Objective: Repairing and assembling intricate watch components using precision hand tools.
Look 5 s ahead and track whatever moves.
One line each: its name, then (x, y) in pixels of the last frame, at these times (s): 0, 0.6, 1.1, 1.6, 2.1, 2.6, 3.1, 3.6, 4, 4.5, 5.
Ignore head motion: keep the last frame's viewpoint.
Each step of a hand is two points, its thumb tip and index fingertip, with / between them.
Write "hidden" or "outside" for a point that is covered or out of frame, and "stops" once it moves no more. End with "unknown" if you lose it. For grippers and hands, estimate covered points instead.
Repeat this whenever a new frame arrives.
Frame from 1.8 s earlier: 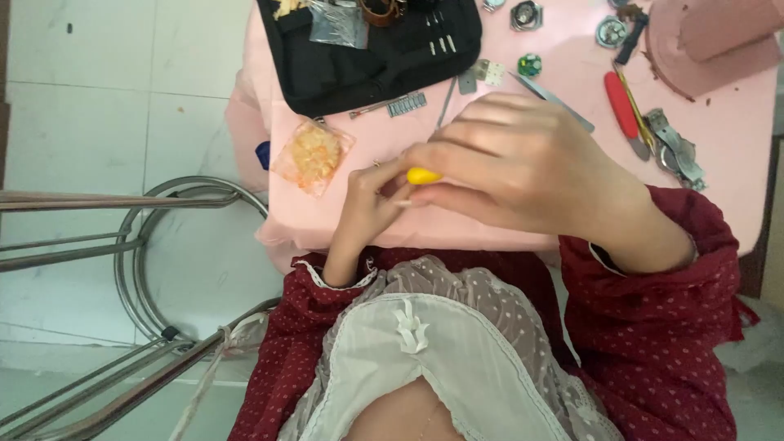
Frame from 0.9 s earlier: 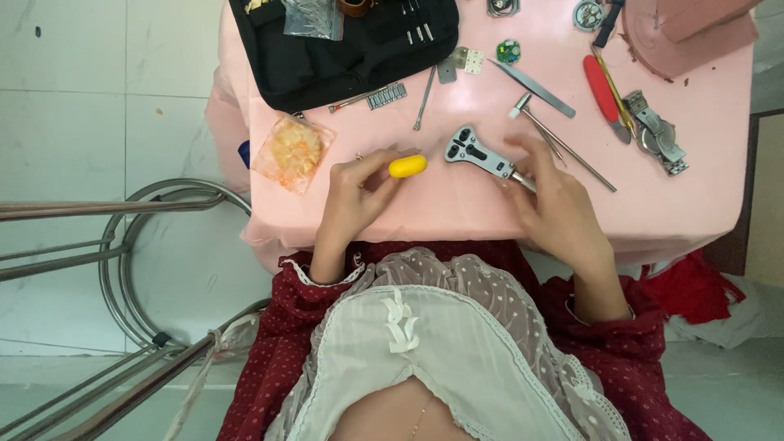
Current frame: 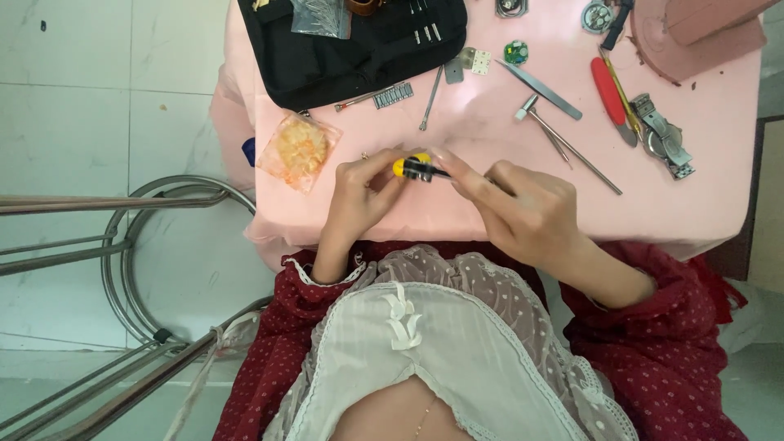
yellow-handled case knife: (408, 164) (409, 161) (416, 179) (409, 172) (405, 171) (398, 155) (396, 150) (404, 151) (409, 148) (412, 154) (419, 146)
silver watch case wrench: (429, 170) (423, 175) (420, 169) (413, 156) (400, 153) (462, 112) (455, 134) (447, 125) (440, 117) stops
left hand: (407, 172)/(415, 160) (406, 171)/(413, 161) (411, 180)/(411, 167) (407, 179)/(414, 165) (405, 179)/(407, 174) (411, 169)/(412, 155) (409, 163)/(411, 152) (389, 183)/(392, 147) (402, 183)/(408, 167) stops
right hand: (468, 180)/(441, 158) (465, 187)/(433, 162) (451, 187)/(430, 165) (447, 179)/(423, 157) (445, 178)/(411, 157) (481, 134)/(475, 90) (449, 151)/(455, 114) (397, 159)/(393, 134) (405, 158)/(401, 130) (414, 163)/(404, 133) (407, 159)/(404, 132)

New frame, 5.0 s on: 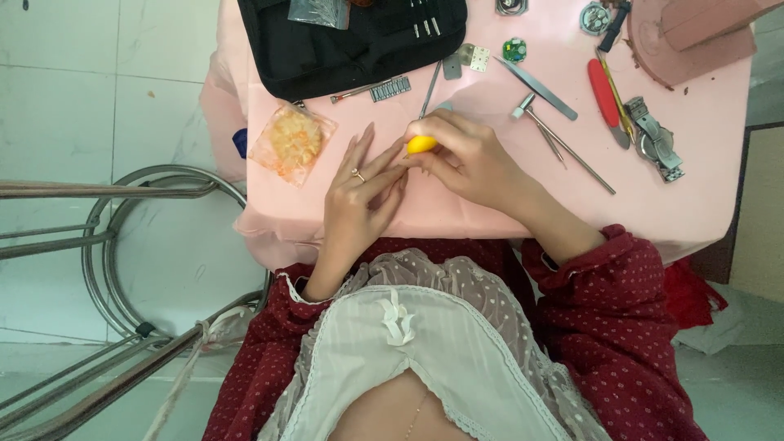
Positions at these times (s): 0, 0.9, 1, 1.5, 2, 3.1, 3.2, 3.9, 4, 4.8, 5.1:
yellow-handled case knife: (420, 145) (403, 152) (403, 152) (400, 158) (403, 159) (420, 160) (415, 162) (415, 152) (417, 158) (444, 132) (461, 146)
small metal watch band link: hidden hidden hidden hidden hidden hidden hidden hidden hidden (417, 139) (442, 154)
left hand: (405, 178)/(411, 165) (404, 181)/(409, 168) (404, 180)/(408, 167) (416, 170)/(406, 135) (407, 182)/(411, 153) (399, 184)/(405, 178) (400, 185)/(404, 180) (401, 183)/(402, 171) (403, 184)/(403, 174) (419, 154)/(419, 139) (399, 139)/(402, 112)
right hand: (407, 157)/(406, 129) (387, 155)/(398, 148) (386, 157)/(399, 151) (388, 207)/(402, 139) (395, 169)/(405, 132) (408, 170)/(413, 153) (404, 169)/(411, 151) (406, 163)/(415, 145) (408, 168)/(420, 150) (430, 136)/(446, 126) (444, 147)/(463, 139)

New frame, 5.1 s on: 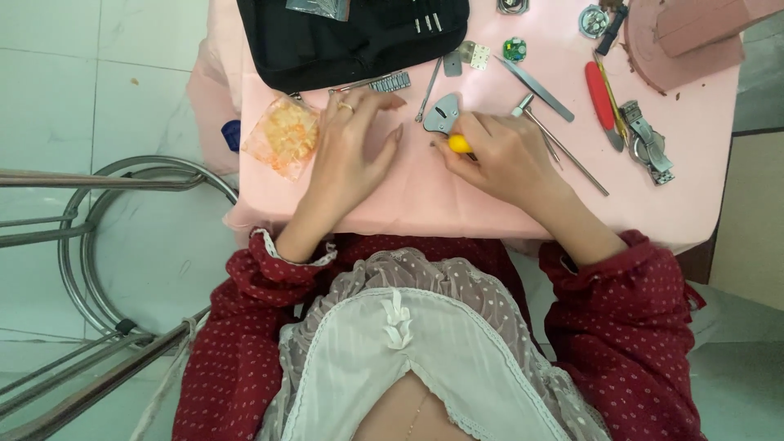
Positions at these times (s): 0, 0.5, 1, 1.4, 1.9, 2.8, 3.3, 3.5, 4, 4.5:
yellow-handled case knife: (459, 143) (473, 158) (474, 159) (452, 169) (445, 163) (424, 152) (430, 153) (433, 153) stops
silver watch case wrench: (445, 116) (445, 116) (445, 116) (445, 116) (445, 116) (445, 116) (445, 116) (445, 116) (445, 116) (472, 132)
small gray rectangular watch dial: (453, 65) (427, 101) (403, 132) (417, 144) (425, 152) hidden hidden hidden (432, 139) (432, 139)
small metal watch band link: (432, 145) (432, 145) (432, 145) (430, 160) hidden hidden hidden hidden hidden hidden
left hand: (398, 135)/(401, 107) (456, 68)/(458, 53) (382, 150)/(395, 141) (414, 189)/(423, 155) (412, 181)/(419, 140) (426, 168)/(416, 165) (422, 169)/(416, 169) (421, 168)/(423, 167) (431, 163)/(439, 137) (433, 163)/(439, 149)
right hand: (442, 144)/(461, 136) (458, 150)/(485, 155) (462, 159)/(473, 153) (442, 165)/(451, 157) (435, 159)/(445, 151) (408, 154)/(400, 115) (411, 148)/(399, 115) (412, 153)/(397, 117) (470, 135)/(477, 95) (491, 161)/(489, 117)

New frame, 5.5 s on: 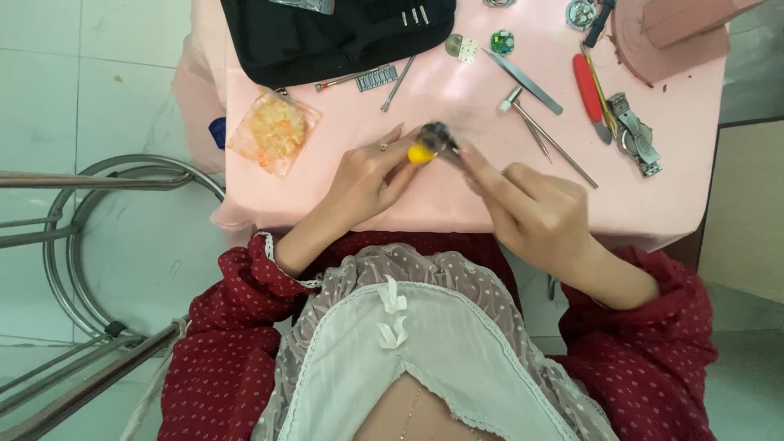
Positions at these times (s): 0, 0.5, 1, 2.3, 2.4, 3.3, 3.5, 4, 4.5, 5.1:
yellow-handled case knife: (421, 153) (421, 154) (419, 153) (417, 154) (421, 151) (410, 154) (411, 155) (413, 158) (414, 157) (406, 140)
silver watch case wrench: (447, 149) (449, 152) (458, 152) (447, 149) (481, 160) (473, 146) (456, 144) (436, 136) (424, 139) (485, 113)
left hand: (424, 162)/(427, 149) (421, 162)/(427, 148) (422, 161)/(428, 147) (418, 164)/(424, 150) (420, 162)/(428, 149) (412, 165)/(417, 154) (416, 164)/(420, 156) (415, 166)/(415, 160) (412, 167)/(412, 168) (415, 153)/(418, 150)
right hand: (483, 175)/(462, 154) (484, 176)/(462, 155) (493, 183)/(471, 158) (478, 179)/(458, 158) (474, 175)/(452, 154) (487, 180)/(471, 155) (472, 173)/(455, 152) (460, 168)/(441, 145) (464, 173)/(437, 152) (498, 138)/(491, 108)

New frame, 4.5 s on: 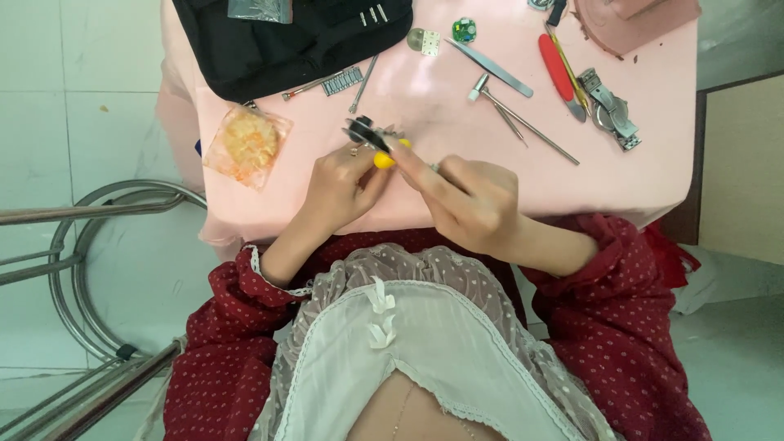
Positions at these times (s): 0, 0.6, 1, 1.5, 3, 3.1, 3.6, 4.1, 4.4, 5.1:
yellow-handled case knife: (387, 157) (374, 139) (380, 149) (419, 153) (410, 113) stops
silver watch case wrench: (372, 138) (447, 106) (464, 98) stops
small metal watch band link: hidden hidden hidden (396, 155) (388, 163) (384, 156) (383, 165) (389, 160) (389, 159) (385, 172)
left hand: (386, 167)/(386, 167) (384, 153)/(387, 149) (396, 173)/(389, 147) (379, 169)/(402, 139) (387, 167)/(381, 158) (384, 164)/(378, 148) (377, 168)/(377, 160) (387, 170)/(384, 150) (386, 161)/(387, 154) (380, 167)/(389, 170)
right hand: (425, 168)/(392, 150) (465, 129)/(453, 100) (373, 179)/(374, 124) (408, 167)/(407, 141) (394, 157)/(401, 158) (385, 151)/(393, 152) (388, 160)/(387, 158) (401, 148)/(397, 155) (398, 143)/(390, 156) (395, 161)/(394, 168)

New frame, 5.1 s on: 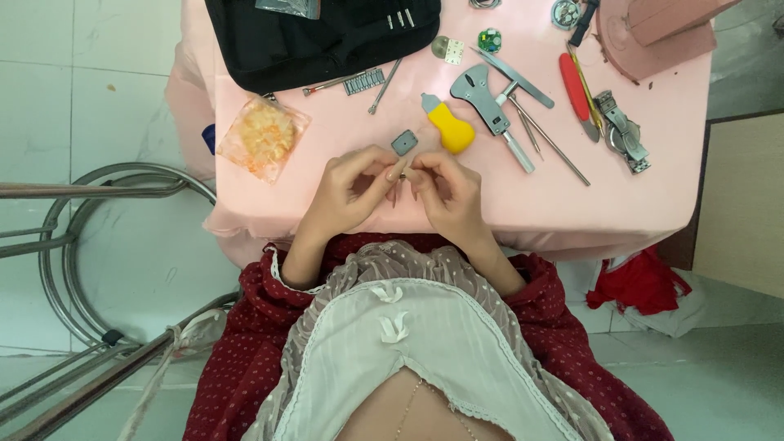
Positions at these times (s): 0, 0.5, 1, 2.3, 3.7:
small metal watch band link: (403, 175) (404, 176) (400, 180) (411, 176) (410, 152)
left hand: (399, 170)/(407, 174) (399, 173)/(405, 186) (399, 169)/(405, 184) (403, 180)/(413, 185) (394, 149)/(397, 128)
right hand: (413, 165)/(412, 172) (414, 166)/(413, 176) (412, 169)/(411, 183) (422, 165)/(418, 173) (402, 162)/(412, 134)

